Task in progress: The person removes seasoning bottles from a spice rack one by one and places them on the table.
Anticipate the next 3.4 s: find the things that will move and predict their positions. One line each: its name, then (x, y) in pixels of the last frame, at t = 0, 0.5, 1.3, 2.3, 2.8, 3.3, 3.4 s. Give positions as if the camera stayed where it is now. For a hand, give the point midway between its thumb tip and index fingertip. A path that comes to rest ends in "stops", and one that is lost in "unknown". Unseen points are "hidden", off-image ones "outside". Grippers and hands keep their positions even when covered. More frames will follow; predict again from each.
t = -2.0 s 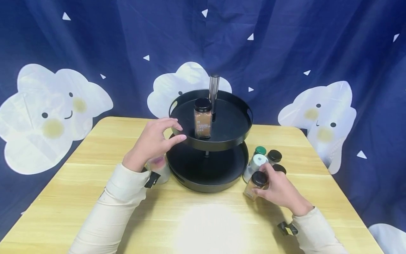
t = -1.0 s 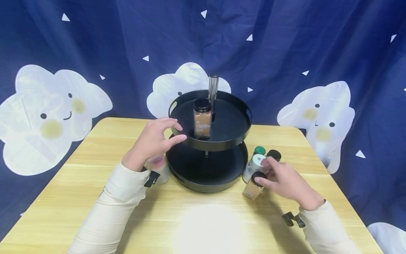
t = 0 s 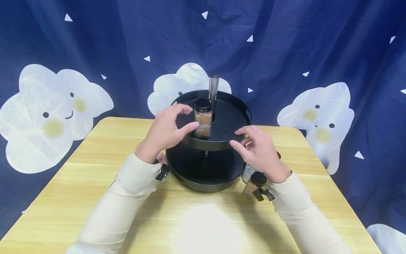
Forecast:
left hand: (193, 117) (203, 109) (204, 116) (206, 117) (205, 116) (204, 113) unknown

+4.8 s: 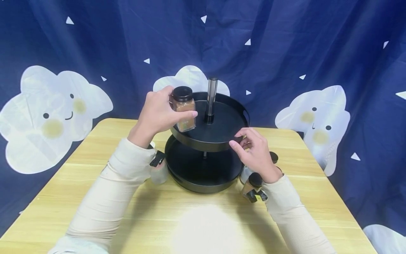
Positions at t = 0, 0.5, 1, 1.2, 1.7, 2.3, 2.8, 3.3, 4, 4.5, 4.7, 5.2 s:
square brown spice jar with black lid: (184, 109) (179, 110) (172, 112) (169, 114) (160, 120) (153, 131) (146, 142) (141, 152) (142, 168) (143, 176) (145, 178) (147, 181)
left hand: (186, 107) (181, 108) (174, 111) (171, 114) (160, 121) (153, 131) (147, 141) (142, 153) (143, 169) (145, 175) (146, 178) (147, 181)

